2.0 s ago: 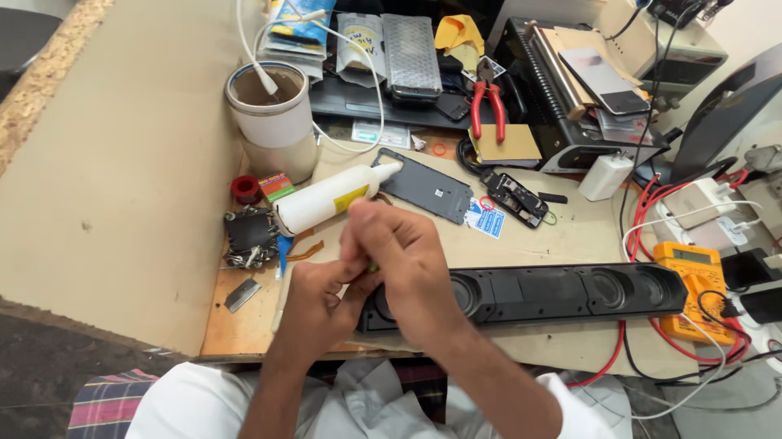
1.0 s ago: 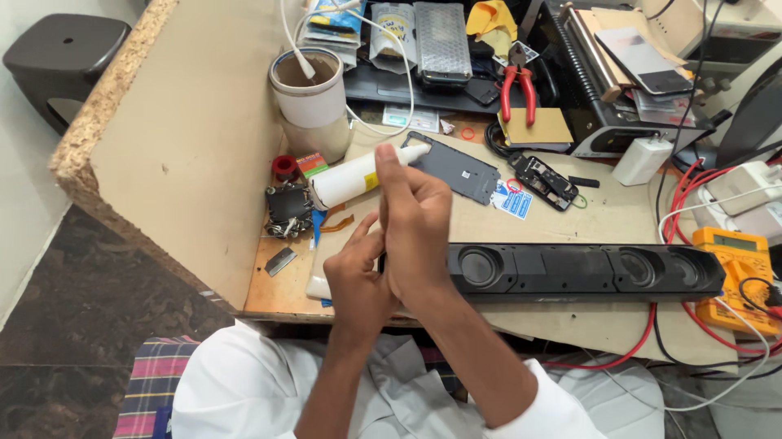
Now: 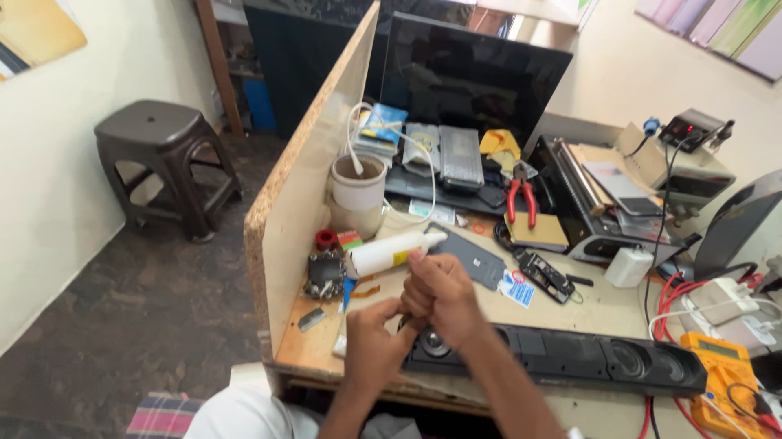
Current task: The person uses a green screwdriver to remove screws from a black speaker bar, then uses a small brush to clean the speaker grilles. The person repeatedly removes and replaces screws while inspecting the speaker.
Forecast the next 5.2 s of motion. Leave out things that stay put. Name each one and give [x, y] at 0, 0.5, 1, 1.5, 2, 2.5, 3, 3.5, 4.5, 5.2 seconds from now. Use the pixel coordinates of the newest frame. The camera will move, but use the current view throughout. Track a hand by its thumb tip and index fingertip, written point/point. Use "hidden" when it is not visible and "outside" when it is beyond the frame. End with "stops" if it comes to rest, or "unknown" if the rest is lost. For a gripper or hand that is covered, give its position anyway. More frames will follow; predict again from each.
green screwdriver: hidden [421, 283] [423, 295] [419, 292] [417, 291] [418, 294] [417, 292] [426, 295] stops
left hand: [423, 319]/[412, 310] [419, 310]/[420, 299] [429, 308]/[434, 300] [429, 302]/[418, 292] [426, 307]/[430, 301] [430, 299]/[422, 290] [427, 300]/[423, 292] [436, 302]/[432, 284] [435, 306]/[431, 288] [433, 305]/[427, 294]
right hand: [418, 249]/[439, 288] [408, 265]/[434, 282] [423, 292]/[442, 284] [413, 279]/[452, 296] [415, 282]/[439, 283] [413, 279]/[453, 294] [404, 263]/[443, 286] [426, 293]/[439, 276] [434, 297]/[442, 281] [429, 301]/[439, 288]

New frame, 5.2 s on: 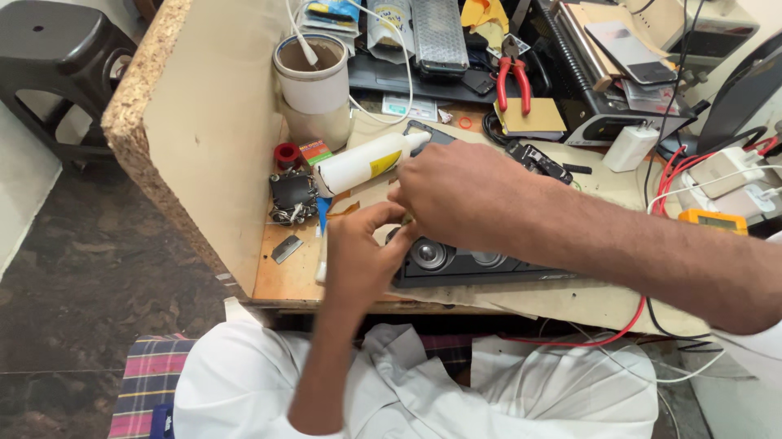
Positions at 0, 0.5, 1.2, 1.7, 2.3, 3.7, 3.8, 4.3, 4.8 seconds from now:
green screwdriver: [407, 219] [407, 217] [408, 215] [406, 217] [411, 215] [411, 195] [410, 210] [406, 208] hidden
left hand: [418, 225]/[409, 214] [411, 224]/[412, 203] [414, 226]/[410, 206] [415, 229]/[417, 215] [423, 217]/[411, 190] [418, 212]/[408, 205] [429, 213]/[406, 206] [427, 205]/[412, 193] [419, 227]/[407, 198]
right hand: [413, 223]/[424, 206] [404, 204]/[436, 193] [416, 209]/[419, 186] [407, 218]/[433, 208] [427, 211]/[447, 202] [404, 208]/[404, 188] [419, 205]/[438, 191] [412, 195]/[412, 184] [413, 200]/[411, 192]

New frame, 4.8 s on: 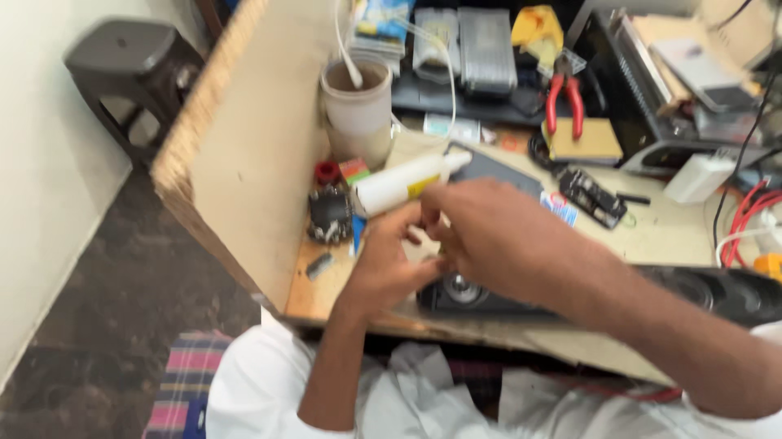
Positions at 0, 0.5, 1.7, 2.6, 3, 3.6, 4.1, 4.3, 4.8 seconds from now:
black speaker bar: [599, 299] [599, 299] [599, 299] [599, 299] [599, 299] [599, 299] [599, 299] [589, 276] [619, 264]
green screwdriver: hidden hidden hidden hidden hidden [468, 214] [580, 213] [595, 248] [595, 248]
left hand: [452, 264]/[440, 231] [458, 267]/[459, 237] [457, 262]/[445, 235] [457, 254]/[443, 237] [455, 259]/[445, 245] [429, 245]/[445, 234] [477, 330]/[451, 233] [475, 324]/[457, 246] [474, 268]/[468, 181]
right hand: [446, 238]/[444, 229] [447, 252]/[439, 234] [412, 234]/[444, 239] [443, 249]/[439, 233] [445, 250]/[430, 222] [455, 207]/[454, 190] [591, 221]/[593, 209] [615, 254]/[611, 229] [666, 283]/[596, 255]

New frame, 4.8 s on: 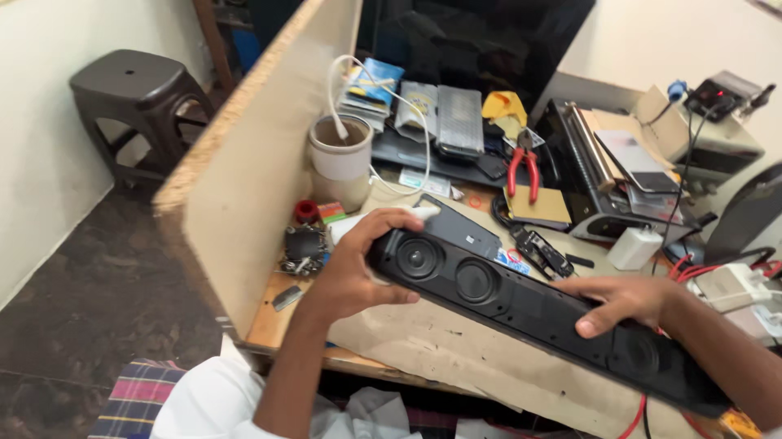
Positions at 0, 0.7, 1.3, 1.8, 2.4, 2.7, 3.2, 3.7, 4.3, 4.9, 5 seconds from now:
black speaker bar: [538, 312] [554, 321] [544, 334] [569, 299] [515, 329] [524, 303] [568, 314] [626, 362] [529, 369] [535, 339] [546, 340]
green screwdriver: [525, 297] [525, 297] [525, 297] [525, 297] [525, 297] [525, 297] [525, 297] [525, 297] [525, 297] [557, 277] [538, 256]
left hand: [419, 308]/[419, 230] [435, 204]/[480, 204] [449, 212]/[481, 208] [433, 228]/[470, 218] [435, 231]/[469, 222] [423, 230]/[453, 216] [430, 223]/[462, 223] [489, 195]/[510, 204] [393, 375]/[380, 294] [427, 359]/[405, 277] [442, 358]/[415, 272]
right hand: [588, 337]/[537, 309] outside/[596, 352] outside/[568, 356] [584, 437]/[586, 332] outside/[556, 328] [568, 382]/[551, 311] [609, 424]/[615, 332] outside/[669, 388] [571, 399]/[508, 343] [542, 283]/[540, 273] [546, 269]/[545, 256]

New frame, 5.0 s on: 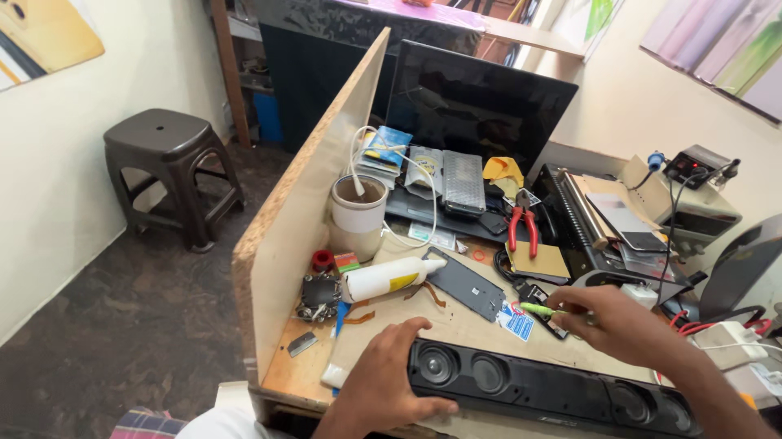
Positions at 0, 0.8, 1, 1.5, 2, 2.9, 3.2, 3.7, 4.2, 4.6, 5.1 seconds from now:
black speaker bar: [552, 390] [439, 373] [411, 363] [595, 395] [529, 403] [562, 395] stops
green screwdriver: [540, 310] [404, 347] [399, 365] hidden hidden hidden hidden hidden hidden hidden [422, 340]
left hand: [451, 411]/[424, 323] [431, 392]/[427, 341] [412, 372]/[421, 353] [422, 403]/[418, 344] [423, 405]/[419, 337] [413, 380]/[425, 358] [418, 375]/[422, 357] [415, 378]/[416, 362] [419, 381]/[422, 361] [409, 400]/[415, 337] [413, 398]/[412, 339]
right hand: [548, 323]/[547, 311] [427, 360]/[432, 350] [423, 360]/[435, 352] [398, 346]/[426, 345] [429, 364]/[447, 351] [379, 346]/[379, 344] [406, 317]/[394, 332] [428, 327]/[436, 384] [449, 345]/[421, 368] [424, 343]/[430, 387] [458, 332]/[425, 357]

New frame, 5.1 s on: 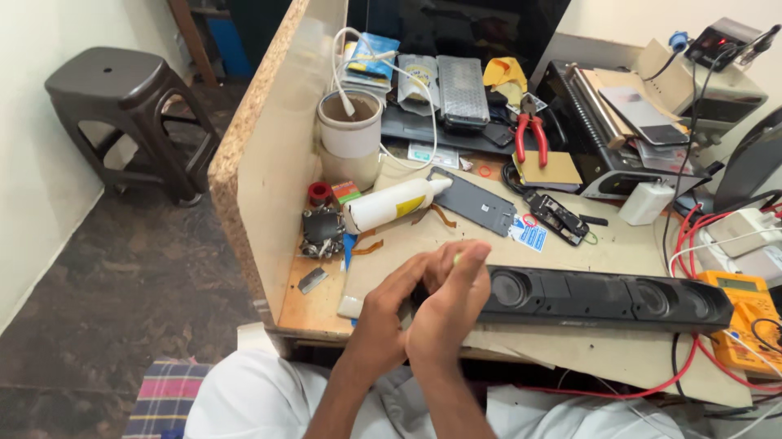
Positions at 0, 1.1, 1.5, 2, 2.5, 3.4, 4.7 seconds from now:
green screwdriver: [458, 259] hidden hidden hidden hidden hidden [440, 286]
left hand: [438, 319]/[431, 262] [434, 292]/[444, 290] [437, 301]/[442, 289] [424, 306]/[443, 299] [437, 297]/[445, 278] [442, 293]/[450, 283] [452, 289]/[433, 278]
right hand: [484, 248]/[449, 278] [410, 272]/[421, 225] [410, 266]/[474, 280] [401, 293]/[449, 275] [411, 292]/[391, 244] [453, 280]/[463, 271] [453, 284]/[472, 272]

